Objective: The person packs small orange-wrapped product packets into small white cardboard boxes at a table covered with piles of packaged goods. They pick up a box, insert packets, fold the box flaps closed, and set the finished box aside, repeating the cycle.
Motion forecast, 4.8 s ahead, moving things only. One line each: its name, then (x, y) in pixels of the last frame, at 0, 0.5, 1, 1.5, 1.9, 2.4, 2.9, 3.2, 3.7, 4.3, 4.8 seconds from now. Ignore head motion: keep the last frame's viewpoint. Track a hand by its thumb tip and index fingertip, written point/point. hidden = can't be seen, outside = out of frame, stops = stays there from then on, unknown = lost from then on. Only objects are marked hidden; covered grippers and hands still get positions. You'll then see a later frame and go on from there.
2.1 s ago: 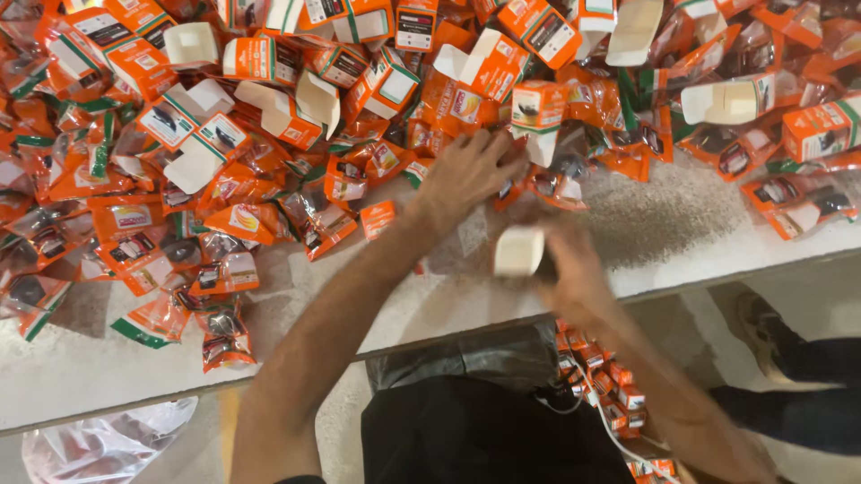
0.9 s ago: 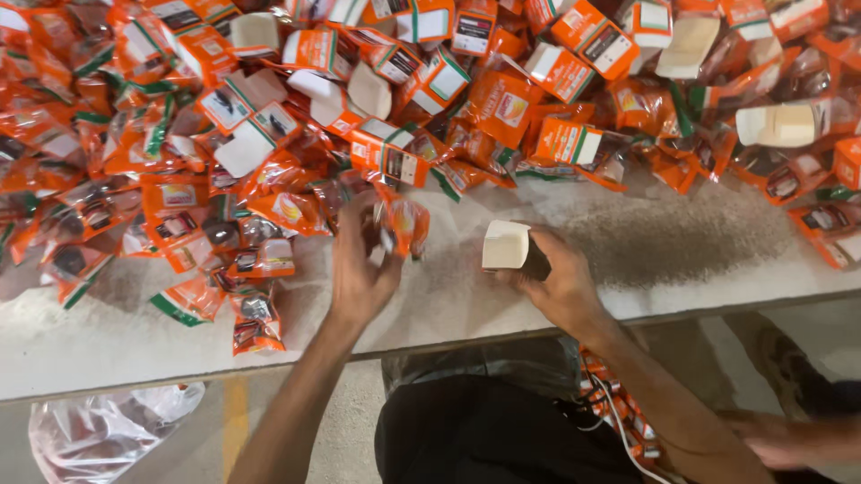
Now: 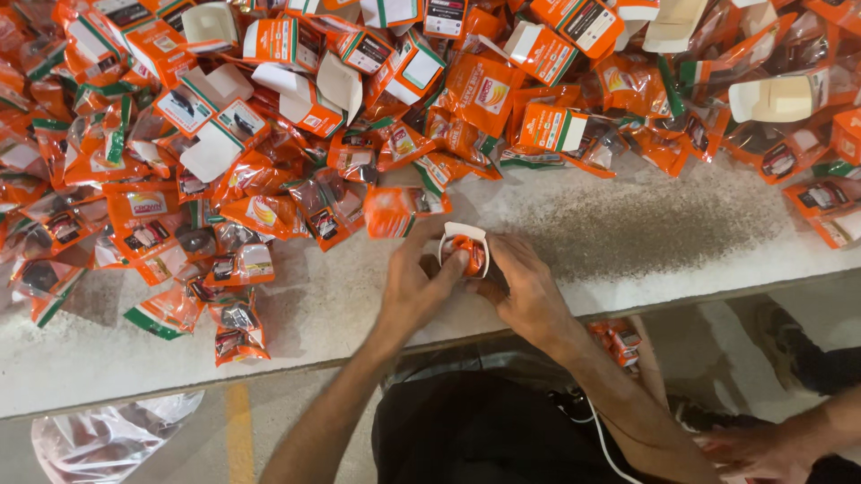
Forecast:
small orange cardboard box: (464, 251) (461, 254) (469, 265) (467, 260) (634, 206) stops
small orange cardboard box: (401, 211) (401, 211) (401, 211) (401, 211) (445, 218) (495, 255) (461, 248) (457, 254) (451, 249) (456, 262) (452, 249)
orange plastic product packet: (451, 169) (451, 169) (451, 169) (451, 169) (451, 169) (462, 204) (455, 267) (460, 259) (447, 253) hidden hidden
left hand: (461, 258)/(449, 228) (440, 253)/(449, 250) (468, 289)/(471, 255) (452, 299)/(464, 279) (425, 242)/(439, 195) (446, 214)/(447, 190) (453, 270)/(453, 250) (452, 272)/(455, 250) (461, 250)/(449, 236) (449, 273)/(451, 243) (437, 271)/(438, 258)
right hand: (469, 287)/(479, 234) (486, 282)/(471, 253) (485, 284)/(494, 243) (481, 285)/(477, 273) (480, 282)/(511, 221) (486, 284)/(502, 235) (472, 285)/(476, 242) (469, 287)/(475, 239) (468, 286)/(463, 247) (464, 284)/(469, 250) (460, 264)/(459, 235)

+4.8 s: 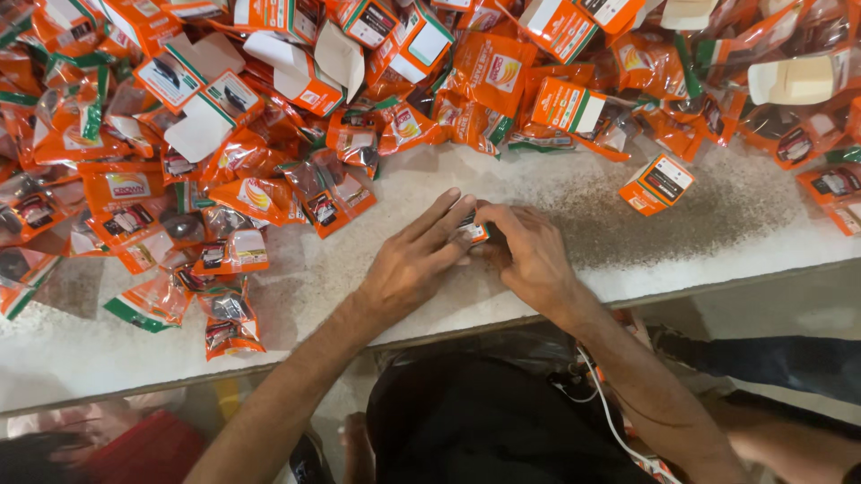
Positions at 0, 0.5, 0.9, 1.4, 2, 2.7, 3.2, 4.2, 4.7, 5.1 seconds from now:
small orange cardboard box: (472, 231) (611, 160) (779, 161) stops
small orange cardboard box: (301, 78) (301, 78) (349, 75) (458, 220) (458, 212) (452, 227) (457, 231) (500, 236) (717, 174) (717, 174)
small orange cardboard box: (568, 108) (568, 108) (568, 108) (568, 108) (568, 108) (568, 108) (568, 108) (568, 108) (606, 123) (507, 211)
orange plastic product packet: (330, 192) (337, 198) (342, 202) (349, 207) (462, 240) (457, 233) (456, 236) hidden hidden hidden
left hand: (457, 254)/(460, 240) (334, 127)/(324, 114) (374, 153)/(388, 141) (352, 223)/(350, 193) (448, 257)/(462, 222) (441, 220)/(434, 218) (453, 225)/(454, 218) (458, 276)/(476, 247) (571, 163)/(587, 92) (480, 147)/(490, 116)
right hand: (480, 248)/(482, 216) (525, 209)/(576, 155) (461, 232)/(498, 161) (455, 249)/(469, 199) (475, 259)/(465, 210) (457, 260)/(475, 211) (473, 262)/(466, 235) (489, 265)/(502, 214) (575, 218)/(636, 154) (517, 246)/(539, 188)

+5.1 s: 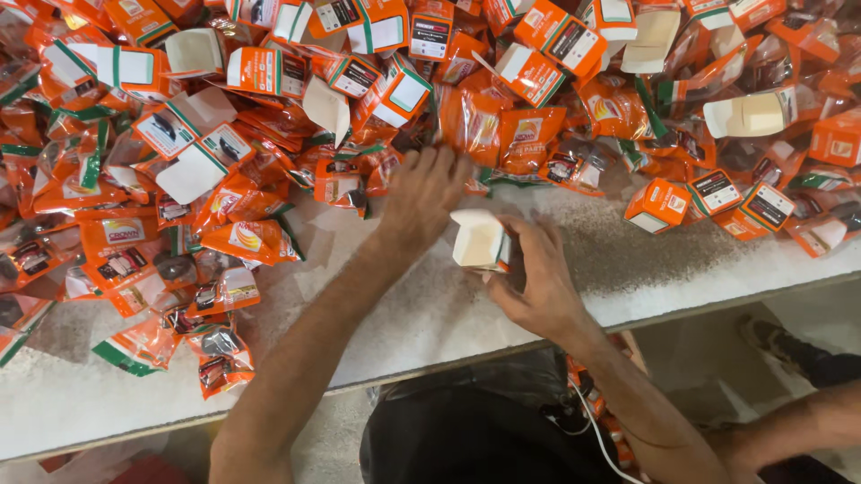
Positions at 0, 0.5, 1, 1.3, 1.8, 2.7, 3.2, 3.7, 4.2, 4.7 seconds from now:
small orange cardboard box: (480, 242) (470, 256) (453, 254) (454, 255) (452, 253) (454, 264) (458, 260) (621, 217) stops
small orange cardboard box: (206, 163) (206, 163) (206, 163) (206, 163) (206, 163) (206, 163) (206, 163) (209, 124) (463, 250) (465, 241)
orange plastic product packet: (386, 169) (398, 252) (460, 260) (458, 258) (453, 262) hidden hidden hidden hidden hidden
orange plastic product packet: hidden (378, 198) (378, 198) (378, 198) (378, 198) (378, 198) (378, 198) (378, 198) (383, 184) (460, 261)
left hand: (453, 183)/(461, 155) (405, 247)/(397, 217) (455, 259)/(451, 243) (452, 255)/(446, 246) (432, 250)/(442, 244) (452, 288)/(455, 267) (434, 304)/(454, 280) (239, 153)/(234, 135) (383, 205)/(401, 175) (443, 286)/(463, 250)
right hand: (490, 275)/(507, 220) (471, 285)/(481, 238) (472, 287)/(471, 237) (460, 290)/(482, 226) (477, 288)/(455, 246) (468, 290)/(477, 247) (464, 286)/(462, 231) (458, 276)/(491, 213) (467, 279)/(478, 232) (471, 289)/(477, 239)

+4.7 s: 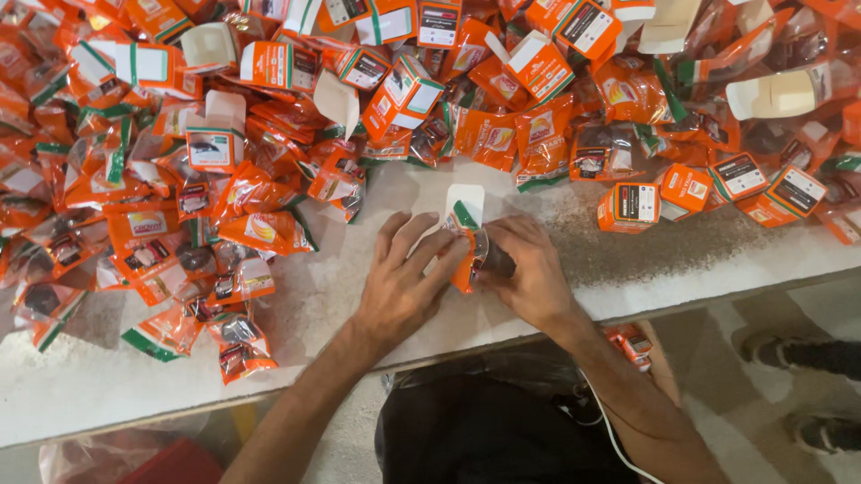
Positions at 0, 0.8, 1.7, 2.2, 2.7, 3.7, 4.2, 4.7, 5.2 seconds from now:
small orange cardboard box: (471, 231) (460, 235) (465, 245) (556, 233) (580, 223) (641, 200) stops
small orange cardboard box: (538, 65) (538, 65) (538, 65) (538, 65) (604, 148) (488, 231) (483, 234) (486, 235) (479, 234)
orange plastic product packet: (542, 140) (542, 140) (542, 140) (542, 140) (523, 172) (482, 242) (481, 246) (485, 250) (479, 240)
left hand: (448, 277)/(467, 241) (462, 233)/(442, 218) (462, 264)/(461, 246) (471, 261)/(472, 228) (562, 161)/(608, 137) (479, 279)/(482, 245) (478, 277)/(479, 242) (490, 258)/(488, 235) (480, 238)/(482, 220)
right hand: (478, 280)/(483, 230) (479, 272)/(473, 226) (475, 270)/(489, 233) (554, 256)/(569, 199) (635, 214)/(665, 153) (493, 273)/(499, 227) (501, 275)/(502, 224) (483, 282)/(494, 226) (490, 273)/(500, 224)

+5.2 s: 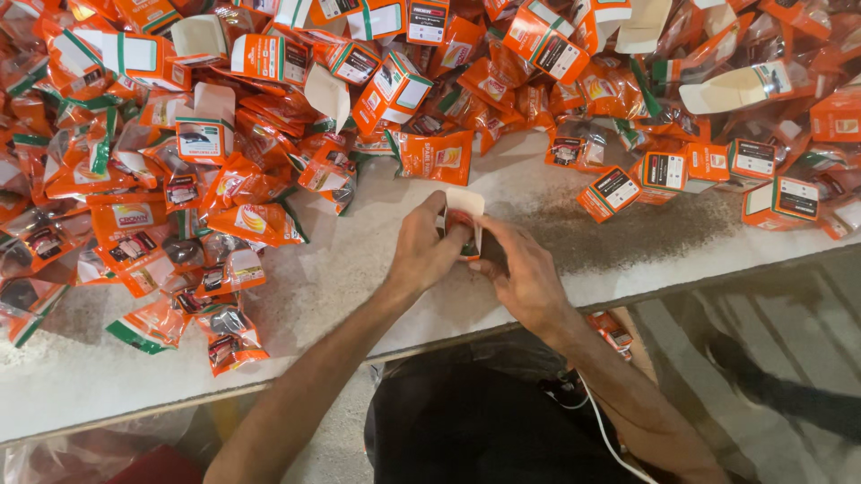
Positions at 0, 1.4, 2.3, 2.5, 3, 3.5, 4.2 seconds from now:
small orange cardboard box: (461, 226) (546, 157) (548, 140) stops
small orange cardboard box: (327, 94) (327, 94) (481, 218) (474, 220) (465, 223) (459, 230) (462, 242)
orange plastic product packet: (433, 156) (433, 156) (445, 159) (410, 187) (466, 230) (451, 225) hidden
left hand: (463, 229)/(464, 212) (387, 174)/(376, 150) (433, 170)/(435, 135) (411, 209)/(398, 178) (454, 238)/(459, 212) (456, 223)/(452, 215) (460, 262)/(464, 234)
right hand: (473, 262)/(482, 215) (505, 205)/(538, 149) (476, 245)/(505, 190) (481, 249)/(490, 204) (468, 256)/(476, 207) (472, 258)/(467, 217) (467, 260)/(486, 221)

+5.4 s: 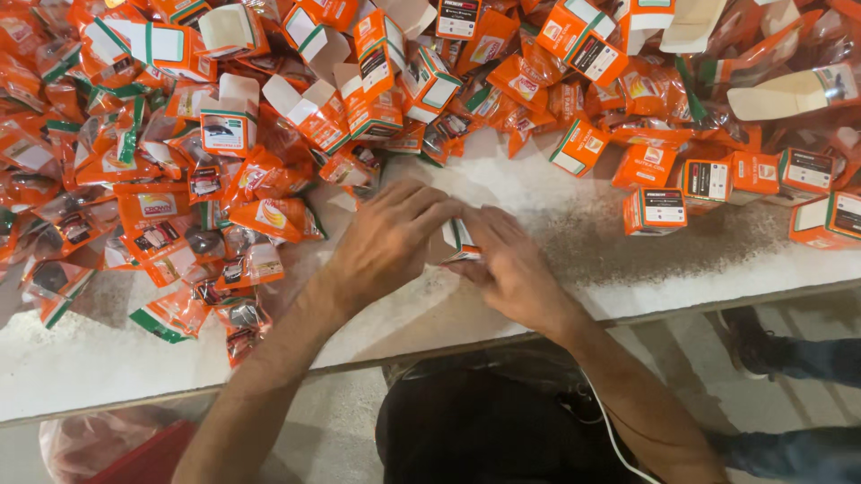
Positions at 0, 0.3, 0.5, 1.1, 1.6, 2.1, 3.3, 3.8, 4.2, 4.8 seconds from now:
small orange cardboard box: (455, 239) (473, 235) (483, 234) (469, 230) (466, 233) (477, 244) (571, 203) stops
small orange cardboard box: (370, 108) (370, 108) (370, 108) (370, 108) (370, 108) (370, 108) (386, 104) (427, 96) (473, 223) (491, 225)
orange plastic product packet: (350, 169) (356, 169) (393, 197) (476, 240) (467, 227) hidden hidden hidden hidden hidden
orange plastic product packet: hidden hidden hidden hidden hidden hidden hidden hidden (409, 99) (478, 234)
left hand: (422, 218)/(441, 201) (357, 188)/(376, 162) (401, 221)/(391, 196) (471, 252)/(472, 225) (465, 231)/(457, 226) (456, 243)/(469, 209) (399, 159)/(396, 128) (440, 186)/(447, 133) (429, 113)/(398, 84) (458, 255)/(474, 230)
right hand: (454, 265)/(467, 198) (470, 263)/(483, 217) (477, 266)/(493, 222) (473, 267)/(485, 223) (475, 267)/(477, 227) (475, 264)/(488, 235) (481, 228)/(490, 170) (494, 217)/(505, 161) (469, 251)/(483, 212) (488, 261)/(490, 218)

